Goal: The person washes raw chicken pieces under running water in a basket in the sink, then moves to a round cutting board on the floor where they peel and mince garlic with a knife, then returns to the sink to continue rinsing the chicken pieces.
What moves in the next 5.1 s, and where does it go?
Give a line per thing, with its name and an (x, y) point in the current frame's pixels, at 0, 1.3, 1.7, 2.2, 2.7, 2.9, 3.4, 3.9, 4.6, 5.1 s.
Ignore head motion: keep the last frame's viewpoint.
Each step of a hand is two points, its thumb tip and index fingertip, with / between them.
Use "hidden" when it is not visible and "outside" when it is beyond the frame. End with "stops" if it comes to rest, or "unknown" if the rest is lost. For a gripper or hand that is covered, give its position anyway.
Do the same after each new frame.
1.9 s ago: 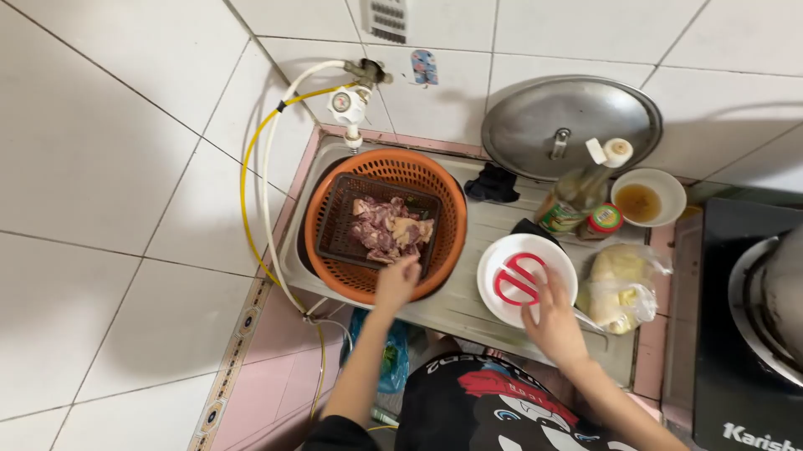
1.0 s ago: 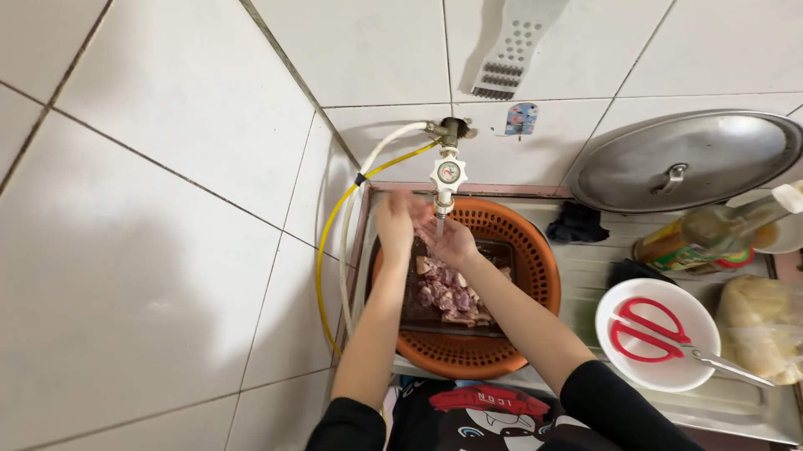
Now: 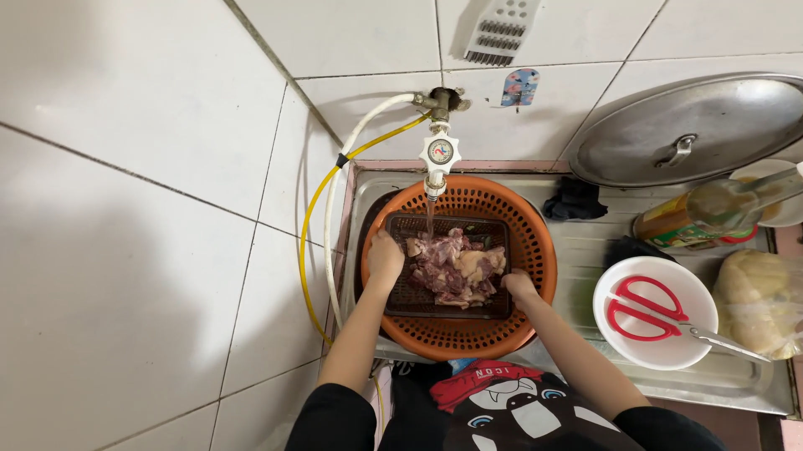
dark rectangular plastic basket: (447, 266) (416, 259) (423, 260) (441, 267) (446, 264) (444, 263) (442, 260) (423, 257) stops
raw chicken pieces: (454, 267) (397, 251) (411, 255) (429, 262) (438, 258) (445, 264) (443, 280) (433, 262) (435, 272) (434, 272)
left hand: (393, 244)/(379, 231) (393, 320)/(383, 328) (406, 318)/(398, 322) (411, 323)/(404, 320) (413, 316)/(409, 314) (408, 314)/(403, 306) (418, 318)/(416, 314) (416, 319)/(413, 319) (440, 231)/(432, 224) (443, 255)/(454, 251)
right hand: (502, 282)/(513, 267) (437, 231)/(431, 207) (412, 234)/(422, 208) (443, 260)/(435, 249) (413, 262)/(426, 255) (417, 284)/(426, 282) (430, 245)/(436, 234) (463, 273)/(464, 262) (471, 271)/(470, 269) (470, 269)/(471, 267)

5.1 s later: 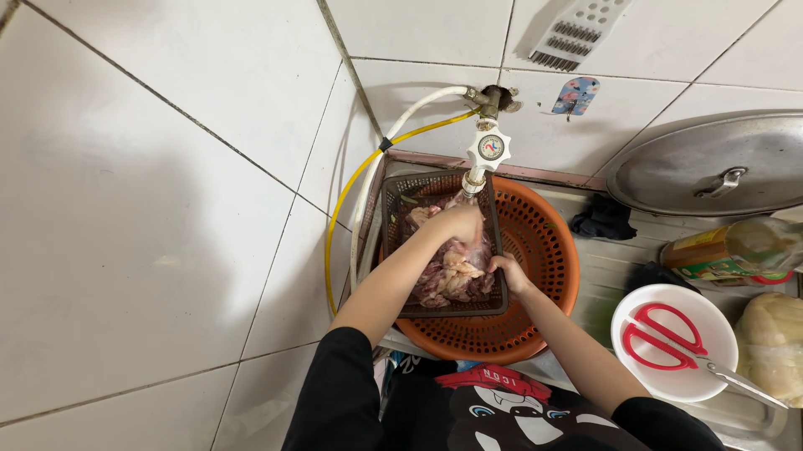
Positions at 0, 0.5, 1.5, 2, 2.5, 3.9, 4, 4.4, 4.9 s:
dark rectangular plastic basket: (443, 244) (443, 242) (449, 242) (448, 236) (453, 236) (476, 267) stops
raw chicken pieces: (453, 261) (453, 261) (457, 256) (457, 254) (460, 249) (476, 286) (476, 286) (476, 286) (470, 276)
left hand: (465, 245)/(476, 243) (472, 259)/(479, 257) (462, 190)/(464, 188) (471, 256)/(476, 252) (474, 215)/(475, 212) (457, 209)/(469, 203) (463, 199)/(472, 207) (460, 212)/(473, 216) (500, 166)/(481, 120)
right hand: (490, 263)/(490, 261) (489, 261)/(486, 261) (495, 264)/(494, 263) (496, 261)/(491, 257) (499, 261)/(493, 255) (468, 209)/(463, 197) (463, 197)/(452, 197) (462, 190)/(458, 197) (481, 273)/(489, 268)

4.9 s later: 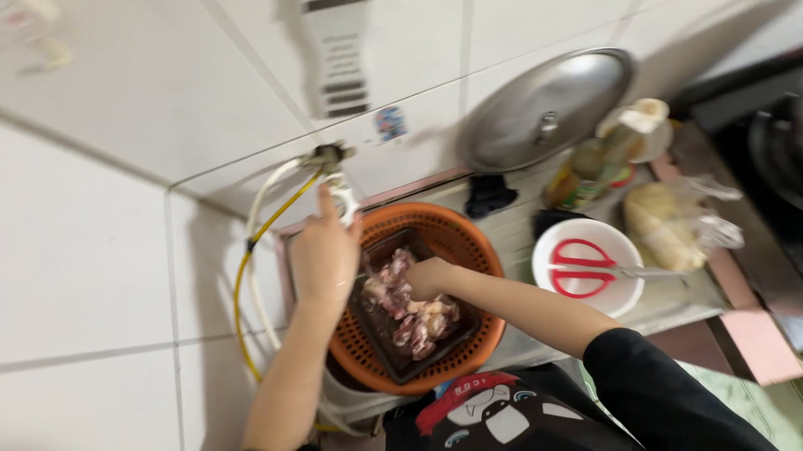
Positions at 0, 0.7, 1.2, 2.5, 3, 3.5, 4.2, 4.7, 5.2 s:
round orange colander: (413, 298) (413, 298) (413, 298) (419, 289) (399, 288) stops
red-handled scissors: (604, 269) (604, 269) (604, 269) (604, 269) (604, 269) (604, 269) (562, 262) (536, 260) (482, 245)
large kitchen knife: hidden hidden hidden outside outside outside (481, 260) (464, 246) (430, 259)
small garlic bulb: hidden hidden hidden hidden hidden hidden hidden (545, 271) (551, 231)
left hand: (356, 216)/(319, 186) (399, 284)/(369, 258) (400, 287)/(372, 263) (530, 312)/(511, 297) (636, 286)/(613, 267) (761, 326)/(752, 308) (507, 296)/(495, 285) (501, 269)/(492, 267) (456, 263)/(458, 265)
right hand: (416, 298)/(421, 288) (482, 311)/(458, 282) (640, 330)/(638, 306) (786, 337)/(792, 315) outside outside (567, 274)/(570, 262) (564, 283)/(548, 270) (553, 249)/(540, 227)

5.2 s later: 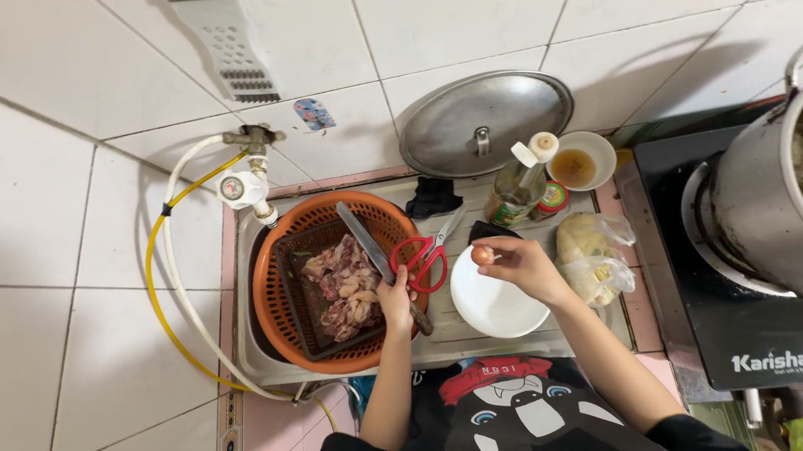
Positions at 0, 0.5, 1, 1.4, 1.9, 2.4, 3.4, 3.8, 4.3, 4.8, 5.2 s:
red-handled scissors: (427, 253) (447, 247) stops
large kitchen knife: (376, 257) (386, 264) (541, 285) (594, 307) (594, 292) (593, 290) (556, 257) (532, 255) (496, 257) (571, 274) (567, 272)
small garlic bulb: (482, 254) (531, 274) (541, 278) (549, 281) (545, 273) (549, 278) (542, 295) (534, 297) (577, 323) (554, 307) (530, 291)
left hand: (401, 265)/(404, 268) (401, 276)/(396, 277) (522, 319)/(495, 273) (568, 353)/(535, 277) (569, 331)/(543, 270) (567, 329)/(545, 266) (539, 304)/(533, 271) (518, 295)/(515, 273) (490, 286)/(498, 280) (551, 321)/(527, 278) (552, 321)/(536, 284)
right hand: (480, 273)/(474, 248) (546, 273)/(524, 262) (568, 281)/(555, 275) (566, 276)/(544, 264) (567, 272)/(537, 264) (567, 289)/(544, 274) (557, 297)/(539, 286) (545, 301)/(528, 299) (569, 322)/(572, 308) (546, 314)/(545, 291) (544, 304)/(546, 290)

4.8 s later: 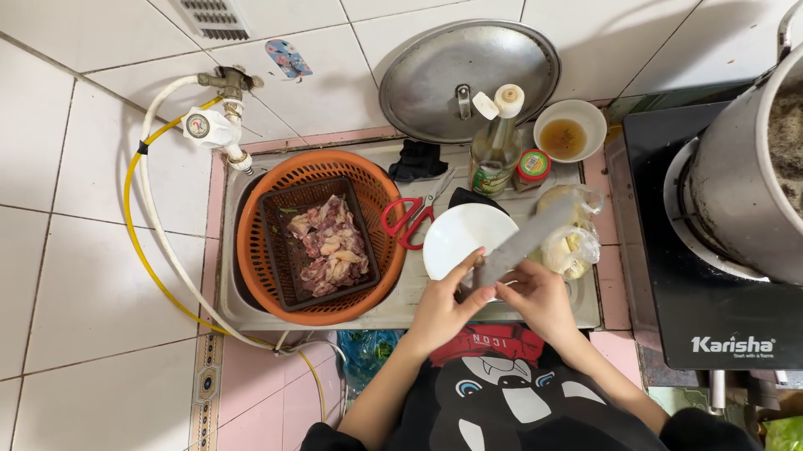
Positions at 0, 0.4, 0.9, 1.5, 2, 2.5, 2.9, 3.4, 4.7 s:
large kitchen knife: (517, 247) (515, 246) (504, 232) (511, 249) (484, 236) (502, 254) (474, 229) (489, 228) (527, 265)
small garlic bulb: (513, 283) (486, 264) (488, 269) (485, 263) (494, 271) (483, 265) (489, 264) (500, 258) (497, 262)
left hand: (490, 290)/(477, 249) (492, 290)/(486, 256) (475, 276)/(483, 261) (480, 286)/(480, 258) (465, 272)/(461, 253) (469, 280)/(478, 256) (455, 262)/(462, 251) (468, 273)/(469, 254) (495, 302)/(489, 252)
right hand: (501, 288)/(504, 266) (498, 277)/(500, 264) (490, 276)/(492, 259) (497, 269)/(480, 258) (502, 267)/(490, 262) (482, 276)/(489, 242) (492, 274)/(489, 258) (509, 254)/(495, 250) (511, 272)/(503, 259)

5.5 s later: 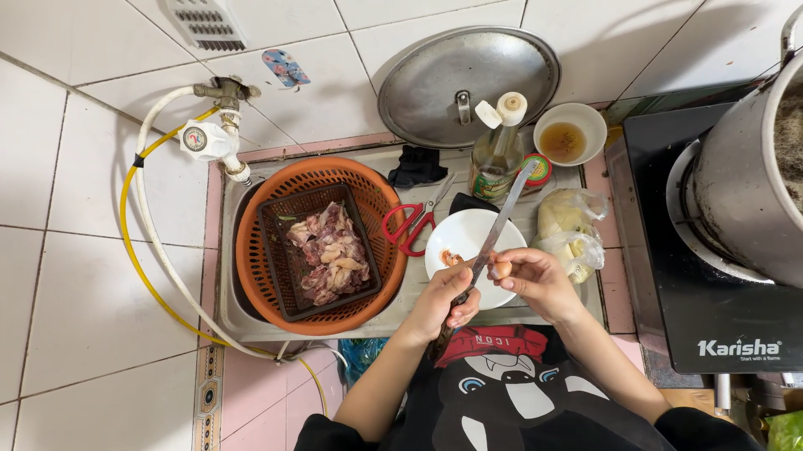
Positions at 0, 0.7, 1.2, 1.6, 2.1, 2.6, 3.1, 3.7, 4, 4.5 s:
large kitchen knife: (497, 228) (480, 211) (538, 264) (504, 225) (538, 258) (508, 225) (509, 227) (516, 232) (518, 247) (518, 237)
left hand: (467, 269)/(495, 255) (464, 262)/(468, 239) (505, 306)/(495, 253) (482, 277)/(482, 245) (501, 299)/(491, 247) (483, 280)/(494, 253) (480, 278)/(493, 250) (485, 283)/(492, 252) (488, 285)/(489, 249) (485, 289)/(492, 259)
right hand: (506, 280)/(501, 259) (509, 274)/(497, 254) (513, 267)/(508, 251) (512, 272)/(510, 251) (516, 273)/(508, 250) (519, 268)/(509, 253) (516, 271)/(508, 255) (519, 270)/(511, 254) (516, 274)/(510, 255) (510, 278)/(505, 261)

